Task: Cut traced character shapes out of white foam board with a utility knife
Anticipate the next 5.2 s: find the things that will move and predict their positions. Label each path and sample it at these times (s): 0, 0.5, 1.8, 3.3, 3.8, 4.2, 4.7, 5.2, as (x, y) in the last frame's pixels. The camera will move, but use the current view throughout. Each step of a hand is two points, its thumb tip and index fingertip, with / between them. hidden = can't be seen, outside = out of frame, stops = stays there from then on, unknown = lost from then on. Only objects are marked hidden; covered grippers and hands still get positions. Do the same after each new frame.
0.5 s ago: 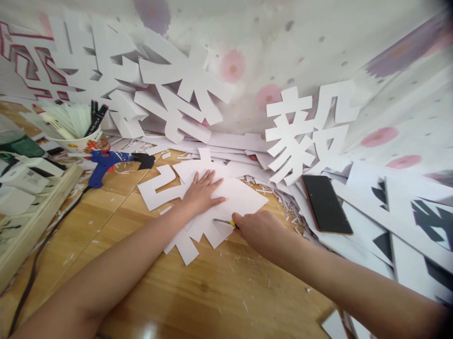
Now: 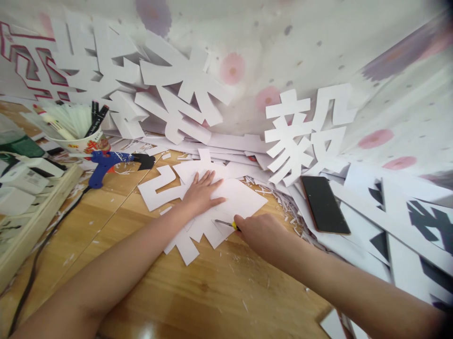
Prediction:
yellow and black utility knife: (234, 225) (237, 228) (245, 232) (236, 225) (233, 225) (231, 224) (237, 227) (245, 233)
right hand: (241, 231)/(242, 228) (243, 234)/(246, 230) (250, 239)/(251, 234) (237, 230)/(244, 230) (234, 228)/(240, 228) (236, 228)/(239, 225) (242, 234)/(245, 229) (250, 239)/(251, 237)

